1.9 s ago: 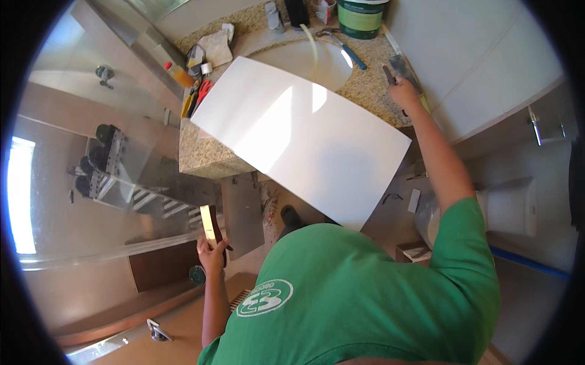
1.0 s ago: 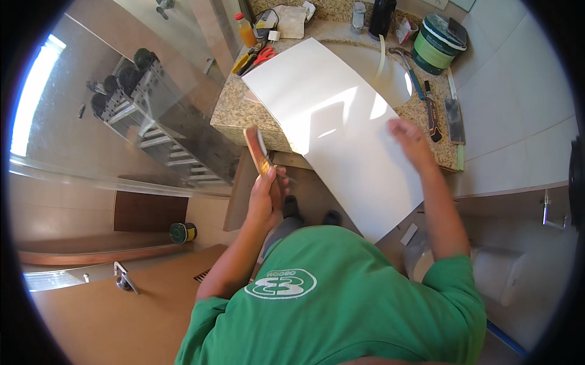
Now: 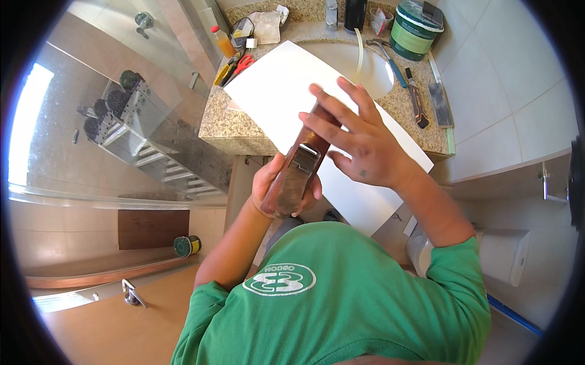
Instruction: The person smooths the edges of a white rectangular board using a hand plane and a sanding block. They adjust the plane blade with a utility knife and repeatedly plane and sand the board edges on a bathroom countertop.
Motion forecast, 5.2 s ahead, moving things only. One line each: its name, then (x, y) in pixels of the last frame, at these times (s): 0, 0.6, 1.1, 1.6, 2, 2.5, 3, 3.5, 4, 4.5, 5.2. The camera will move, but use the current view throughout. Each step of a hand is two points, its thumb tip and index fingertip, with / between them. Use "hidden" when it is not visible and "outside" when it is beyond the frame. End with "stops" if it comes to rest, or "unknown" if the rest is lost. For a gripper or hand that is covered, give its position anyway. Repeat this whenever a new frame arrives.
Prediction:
wooden hand plane: (302, 160) (324, 127) (267, 87) (228, 79) (235, 68) (228, 70) (220, 65) (223, 74) (232, 78) (241, 87) (294, 144)
left hand: (272, 152)/(317, 154) (280, 161)/(285, 164) (310, 160)/(310, 162) (318, 162)/(305, 158) (335, 169)/(298, 160) (333, 171)/(298, 160) (345, 185)/(310, 171) (347, 188)/(314, 172) (345, 187)/(310, 172) (346, 187)/(313, 171) (348, 186)/(313, 178)
right hand: (338, 142)/(309, 119) (333, 150)/(341, 145) (271, 100)/(285, 106) (229, 91)/(243, 79) (232, 76)/(245, 70) (231, 82)/(243, 72) (223, 77)/(233, 64) (222, 81)/(233, 70) (226, 82)/(235, 72) (240, 98)/(250, 85) (306, 163)/(311, 144)

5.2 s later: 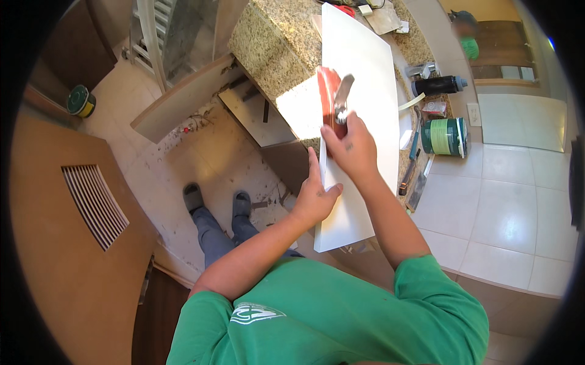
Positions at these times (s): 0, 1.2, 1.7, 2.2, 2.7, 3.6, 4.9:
wooden hand plane: (333, 105) outside (329, 3) (330, 22) (333, 70) (327, 115) (322, 116)
white rectangular board: (361, 123) (354, 123) (354, 128) (355, 129) (357, 125) (360, 132) (367, 154)
clump of curly shavings: hidden hidden hidden hidden (338, 83) (325, 133) (315, 132)
left hand: (338, 185)/(306, 148) (335, 211)/(319, 164) (335, 208)/(318, 161) (334, 208)/(316, 159) (332, 207)/(313, 160) (325, 227)/(317, 215) (362, 79)/(366, 51)
right hand: (327, 131)/(342, 121) outside outside/(334, 4) (322, 27)/(332, 30) (324, 89)/(335, 84) (316, 140)/(338, 125) (308, 139)/(329, 140)

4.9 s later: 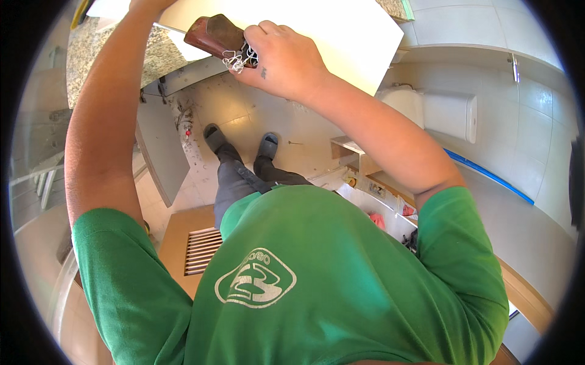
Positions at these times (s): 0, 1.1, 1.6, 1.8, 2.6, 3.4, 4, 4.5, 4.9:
wooden hand plane: (222, 44) (407, 150) (398, 157) (398, 154) (398, 154) (398, 160) (398, 160) (393, 159) (393, 157)
white rectangular board: (297, 23) (295, 33) (342, 30) (342, 30) (342, 30) (300, 15) (265, 5) (250, 2) (250, 2)
clump of curly shavings: (238, 59) (414, 169) (408, 168) (409, 162) (410, 158) (409, 163) (409, 164) (405, 162) (405, 161)
left hand: outside outside outside (275, 18)/(290, 3) (325, 147)/(346, 124) (338, 127)/(342, 125) (327, 105)/(325, 115) (335, 114)/(333, 120) (411, 209)/(418, 197)
right hand: (241, 71)/(256, 46) (397, 165)/(405, 152) (396, 164)/(391, 157) (398, 157)/(391, 151) (405, 154)/(389, 151) (405, 159)/(391, 157) (406, 159)/(391, 158) (401, 157)/(386, 157) (401, 157)/(385, 155)

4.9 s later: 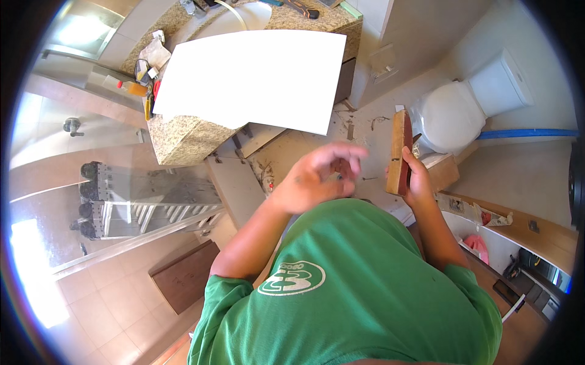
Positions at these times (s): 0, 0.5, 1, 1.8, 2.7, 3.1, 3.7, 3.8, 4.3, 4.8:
wooden hand plane: (400, 151) (397, 150) (399, 148) (368, 117) (340, 123) (356, 115) (262, 106) (232, 106) (186, 107) (158, 109)
white rectangular board: (254, 78) (254, 78) (254, 78) (254, 78) (254, 78) (254, 78) (254, 78) (254, 78) (268, 74) (278, 76)
clump of curly shavings: (416, 151) (414, 148) (414, 146) (395, 128) hidden hidden hidden hidden hidden hidden
left hand: (349, 181)/(360, 168) (324, 357)/outside (317, 334)/(338, 334) (374, 161)/(372, 157) (340, 158)/(350, 159) (362, 156)/(363, 159) (184, 96)/(184, 100) (165, 79)/(157, 82) (214, 84)/(211, 67) (217, 87)/(211, 69)
right hand: (406, 147)/(395, 153) (404, 143)/(393, 150) (405, 142)/(393, 148) (384, 140)/(379, 130) (416, 103)/(426, 93) (363, 136)/(359, 135) (261, 120)/(276, 109) (238, 121)/(251, 106) (171, 121)/(176, 113) (170, 120)/(166, 109)

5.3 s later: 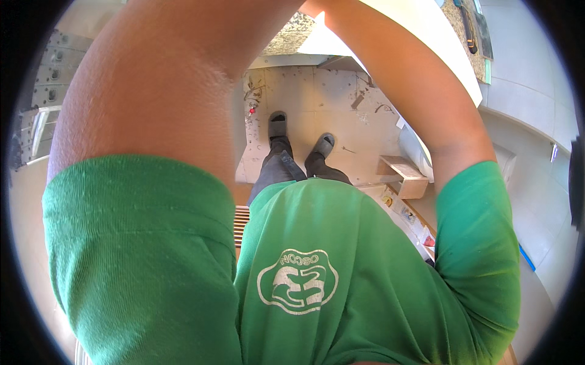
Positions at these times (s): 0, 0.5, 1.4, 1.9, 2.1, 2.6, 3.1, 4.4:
wooden hand plane: hidden hidden (331, 29) (381, 84) (401, 112) (402, 163) (382, 161) (374, 120)
white rectangular board: (402, 32) (409, 39) (409, 46) (388, 42) (386, 42) (372, 45) (363, 49) (371, 43)
right hand: outside (278, 7)/outside (350, 55)/(359, 41) (385, 114)/(402, 93) (403, 140)/(419, 119) (409, 185)/(421, 162) (391, 184)/(400, 169) (380, 149)/(385, 123)

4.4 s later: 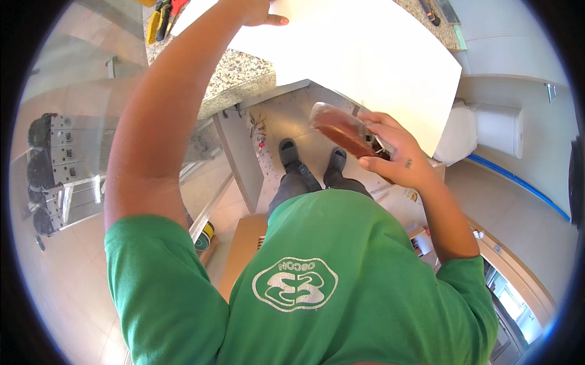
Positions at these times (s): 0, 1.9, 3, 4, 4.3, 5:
wooden hand plane: (352, 135) (380, 140) (287, 139) (295, 154) (295, 157) (342, 153)
white rectangular board: (343, 53) (335, 32) stops
left hand: (285, 24)/outside (311, 99)/(293, 65) (255, 119)/(239, 98) (276, 138)/(259, 115) (282, 143)/(263, 119) (330, 134)/(318, 102)
right hand: (363, 161)/(365, 134) (388, 156)/(375, 135) (427, 183)/(432, 181) (426, 146)/(418, 150) (426, 148)/(418, 156) (350, 193)/(360, 155)

